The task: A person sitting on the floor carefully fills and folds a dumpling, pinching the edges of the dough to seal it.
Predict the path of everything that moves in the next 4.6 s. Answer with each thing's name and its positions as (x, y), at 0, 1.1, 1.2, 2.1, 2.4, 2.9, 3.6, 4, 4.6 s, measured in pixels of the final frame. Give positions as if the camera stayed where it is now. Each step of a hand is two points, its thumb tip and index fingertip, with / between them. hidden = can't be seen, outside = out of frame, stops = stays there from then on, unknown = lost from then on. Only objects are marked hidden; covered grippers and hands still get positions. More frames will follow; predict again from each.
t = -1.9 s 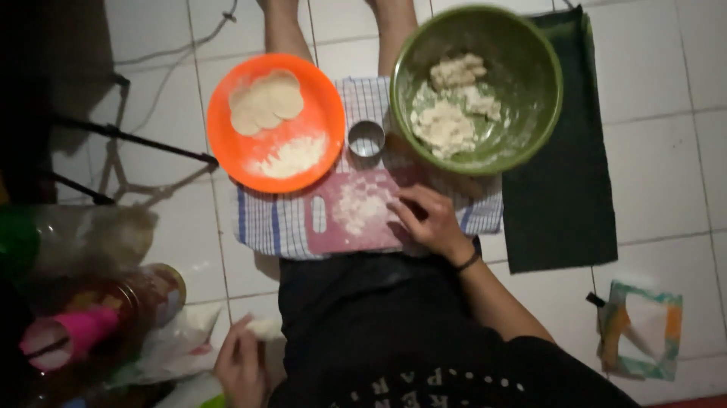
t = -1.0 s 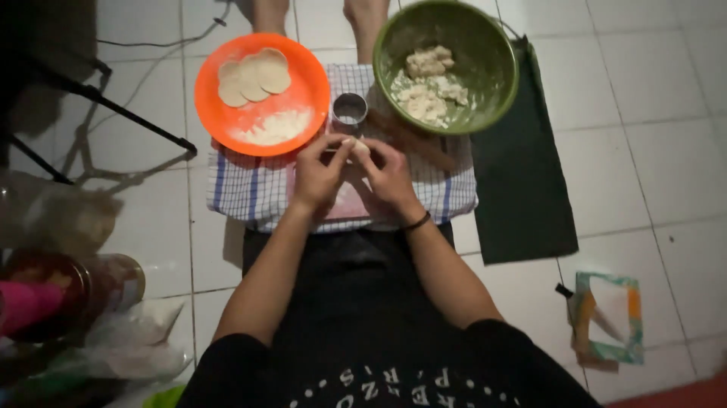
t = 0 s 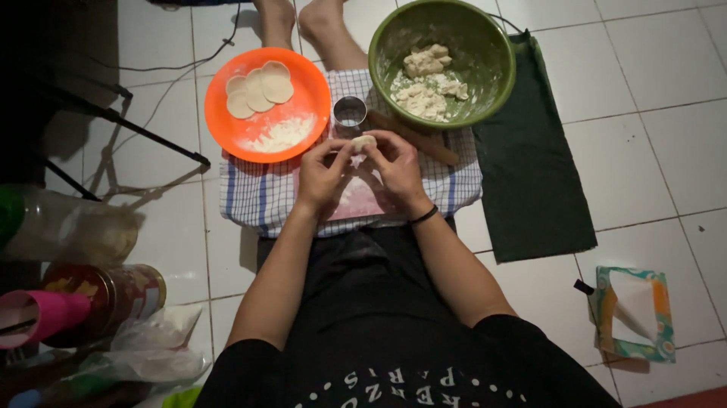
left hand: (352, 145)/(353, 144) (365, 147)/(364, 146) stops
right hand: (360, 147)/(362, 134) (372, 136)/(373, 127) (369, 140)/(371, 129) (356, 165)/(360, 152) (361, 152)/(364, 144) (362, 169)/(364, 166) (351, 165)/(355, 163) (368, 150)/(369, 145) (361, 163)/(360, 157)

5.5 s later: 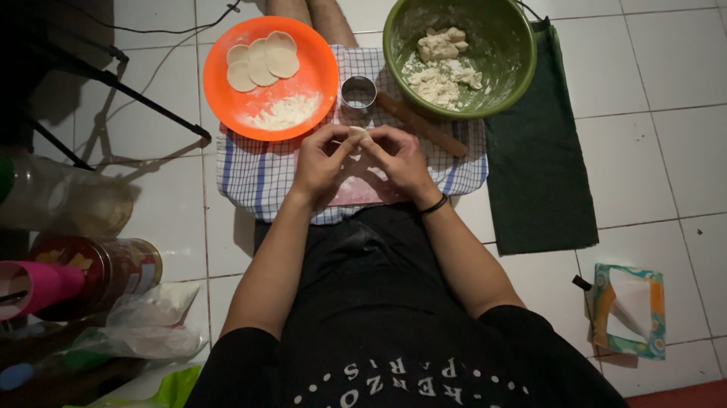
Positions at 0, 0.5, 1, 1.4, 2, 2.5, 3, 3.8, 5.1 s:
right hand: (361, 144)/(361, 138) (361, 146)/(361, 139) (357, 149)/(358, 143) (347, 160)/(349, 145) (356, 149)/(356, 135) (366, 144)/(369, 143) (365, 144)/(366, 142) (369, 144)/(369, 141) (352, 161)/(351, 132)

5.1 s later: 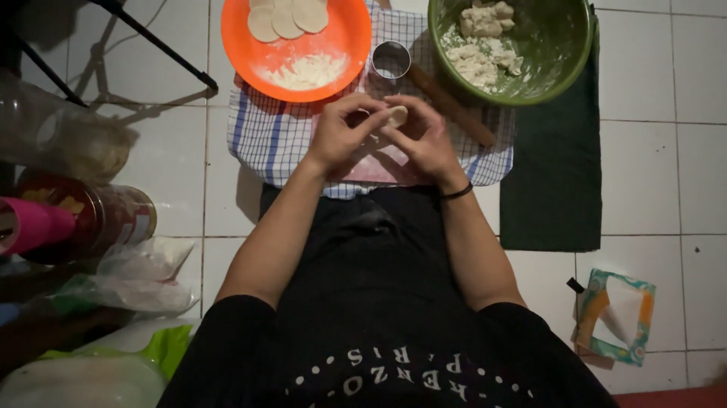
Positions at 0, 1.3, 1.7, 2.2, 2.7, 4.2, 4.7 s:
small piece of dumpling dough: (395, 116) (383, 114) (390, 115) (376, 119) (372, 117) (384, 112) (390, 114)
left hand: (393, 118)/(392, 112) (384, 109)/(380, 102) (388, 119)/(388, 102) (373, 104)/(374, 88) (379, 115)/(358, 73) (390, 120)/(384, 99) (392, 122)/(388, 105)
right hand: (375, 134)/(380, 102) (380, 131)/(386, 90) (382, 136)/(382, 99) (372, 145)/(382, 96) (376, 139)/(374, 128) (390, 121)/(391, 107) (390, 119)/(391, 108)

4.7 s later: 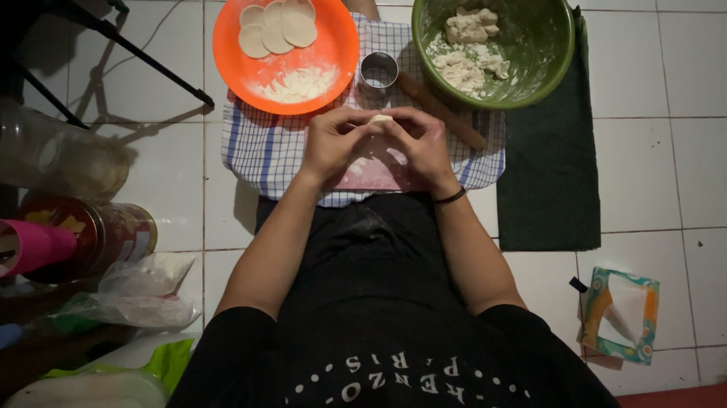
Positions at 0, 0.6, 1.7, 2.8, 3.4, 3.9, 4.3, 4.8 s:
left hand: (383, 128)/(378, 111) (386, 126)/(383, 117) (381, 123)/(379, 118) (384, 124)/(383, 109) (383, 126)/(383, 116) (374, 121)/(363, 88) (379, 122)/(373, 103) (376, 119)/(371, 109)
right hand: (381, 125)/(381, 114) (380, 125)/(383, 117) (371, 137)/(375, 117) (364, 144)/(372, 104) (372, 138)/(376, 105) (386, 122)/(391, 105) stops

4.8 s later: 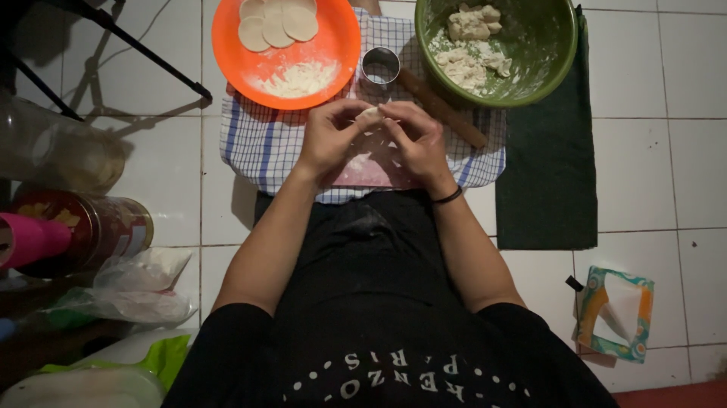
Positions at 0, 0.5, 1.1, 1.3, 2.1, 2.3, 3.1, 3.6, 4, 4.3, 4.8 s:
small piece of dumpling dough: (371, 114) (370, 117) (376, 113) (375, 115) (382, 116) (378, 118) (380, 113) (382, 116) stops
left hand: (378, 115)/(373, 105) (379, 114)/(375, 105) (379, 117)/(376, 99) (384, 119)/(377, 104) (381, 118)/(380, 108) (382, 124)/(381, 102) (384, 118)/(377, 90) (377, 117)/(377, 103) (382, 122)/(383, 97) (384, 124)/(389, 115) (381, 115)/(381, 103)
right hand: (384, 120)/(381, 107) (374, 129)/(378, 113) (370, 131)/(376, 112) (372, 129)/(376, 116) (381, 123)/(382, 115) (380, 124)/(381, 108) (379, 124)/(400, 76) (376, 130)/(388, 86) (371, 143)/(378, 95) (375, 141)/(379, 90) (377, 129)/(378, 89)

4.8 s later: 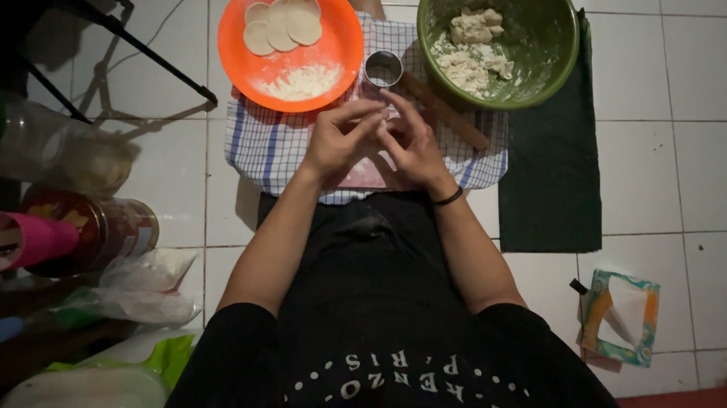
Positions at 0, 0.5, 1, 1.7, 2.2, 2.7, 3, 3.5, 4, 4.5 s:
right hand: (380, 130)/(382, 90) (370, 141)/(375, 93) (379, 133)/(390, 90) (394, 119)/(408, 81) (378, 131)/(392, 87) (378, 135)/(390, 91) (363, 147)/(380, 94) (377, 138)/(388, 95) (380, 133)/(386, 96) (379, 129)/(380, 125)

